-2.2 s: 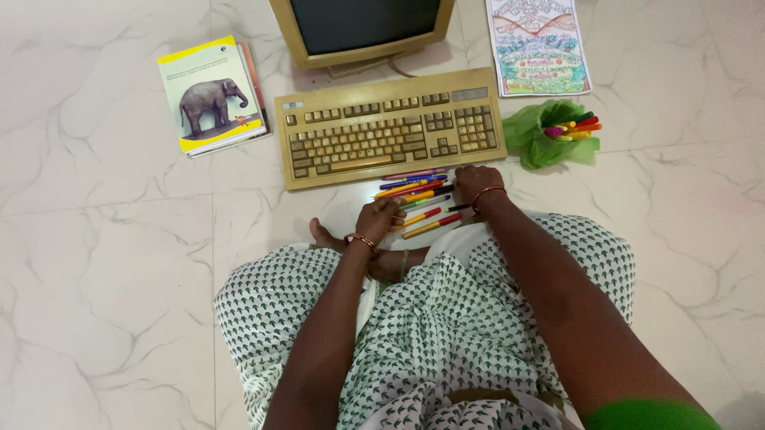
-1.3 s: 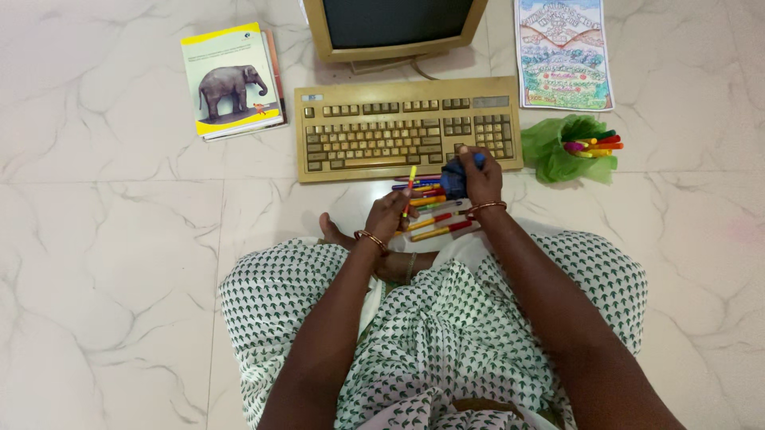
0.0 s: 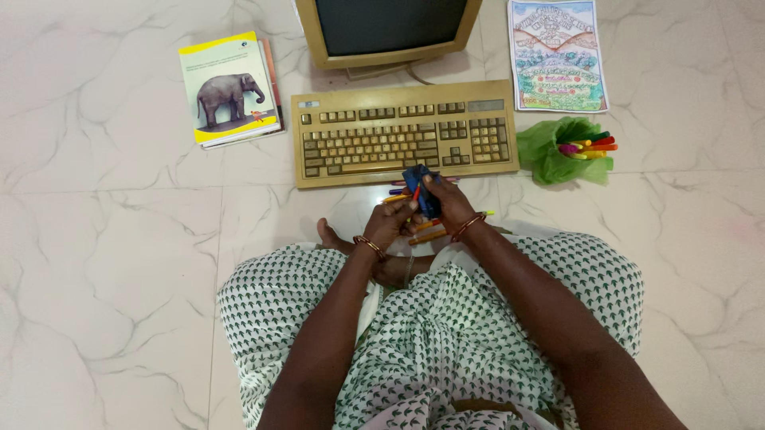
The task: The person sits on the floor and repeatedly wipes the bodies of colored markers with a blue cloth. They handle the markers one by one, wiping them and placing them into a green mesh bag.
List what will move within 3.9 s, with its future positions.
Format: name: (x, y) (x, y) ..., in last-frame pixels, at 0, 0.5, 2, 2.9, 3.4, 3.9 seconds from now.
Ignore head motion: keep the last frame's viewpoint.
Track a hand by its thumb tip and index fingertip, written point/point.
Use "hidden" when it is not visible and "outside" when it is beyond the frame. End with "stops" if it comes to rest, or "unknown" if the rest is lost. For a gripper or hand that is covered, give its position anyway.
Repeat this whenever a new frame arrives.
blue cloth: (423, 190) (453, 172) (415, 202) (412, 219) (414, 215) (422, 212)
red marker with yellow cap: (416, 195) (422, 188) (409, 188) (401, 200) (396, 193) (390, 199)
left hand: (414, 203)/(419, 207) (415, 202)/(425, 209) (394, 188)/(398, 199) (399, 195)/(398, 195) (387, 187)/(391, 190) (385, 186)/(394, 189)
right hand: (428, 176)/(414, 179) (456, 155)/(451, 160) (410, 203)/(415, 200) (406, 202)/(400, 197) (409, 200)/(407, 201) (416, 196)/(419, 198)

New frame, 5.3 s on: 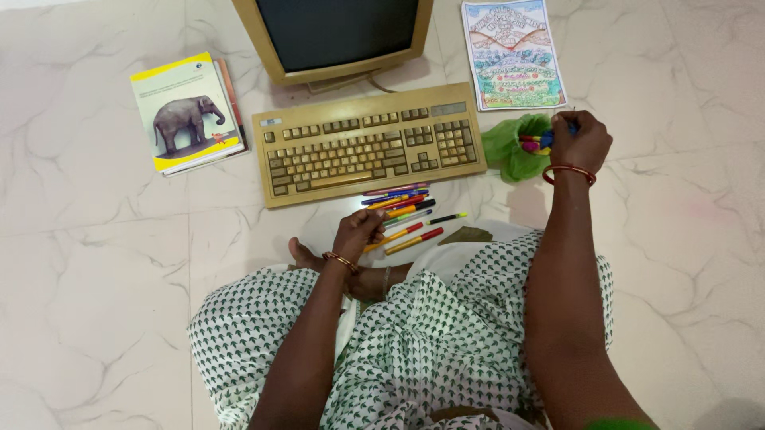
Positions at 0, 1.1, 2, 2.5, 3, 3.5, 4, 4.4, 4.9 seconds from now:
blue cloth: (555, 135) (441, 206) (424, 192) (392, 202) (399, 203) (401, 200) (382, 210) (371, 225) (405, 197)
black marker with yellow-green cap: (447, 217) (430, 213) (389, 208) (385, 196) (388, 198) (386, 201) (377, 198) (358, 215) (358, 209)
left hand: (381, 211)/(386, 219) (373, 212)/(376, 215) (379, 215)/(385, 220) (378, 212)/(382, 213) (385, 217)/(391, 221) (383, 215)/(393, 222) (358, 202)/(363, 202) (355, 200)/(357, 202) (341, 198)/(345, 195)
right hand: (558, 120)/(564, 117) (453, 222)/(453, 210) (409, 188)/(413, 183) (390, 192)/(388, 176) (393, 183)/(391, 187) (393, 183)/(386, 178) (374, 204)/(373, 199) (367, 220)/(372, 213) (400, 192)/(401, 185)

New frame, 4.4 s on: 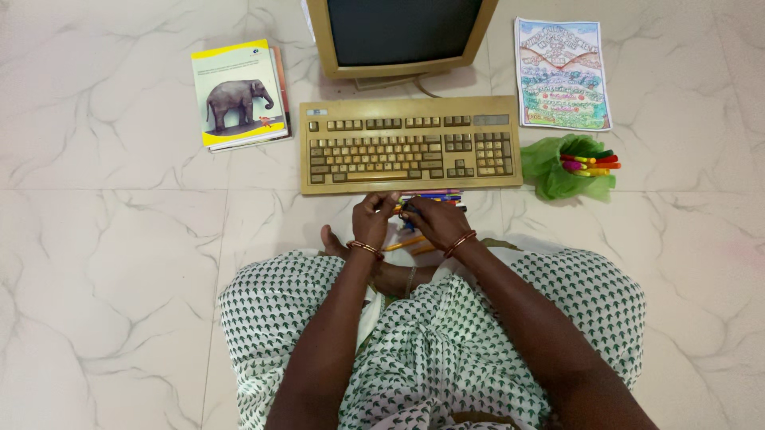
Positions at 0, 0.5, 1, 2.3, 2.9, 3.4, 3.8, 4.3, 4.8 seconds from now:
blue cloth: (409, 220) (445, 196) (409, 214) (440, 204) (436, 203) (429, 209) (442, 203) (459, 191) (438, 199)
black marker with yellow-green cap: (403, 207) (402, 201) (403, 204) hidden hidden hidden (440, 200) (427, 192) (429, 206)
left hand: (396, 194)/(396, 196) (382, 191)/(385, 188) (400, 206)/(402, 205) (437, 231)/(436, 235) (435, 232)/(436, 226) (437, 239)/(436, 237) (429, 227)/(427, 220) (406, 204)/(405, 203) (414, 216)/(418, 213)
right hand: (406, 215)/(411, 208) (442, 190)/(443, 184) (406, 208)/(401, 189) (438, 184)/(437, 187) (434, 185)/(433, 189) (427, 190)/(425, 192) (450, 175)/(442, 177) (469, 164)/(472, 161) (440, 181)/(435, 164)

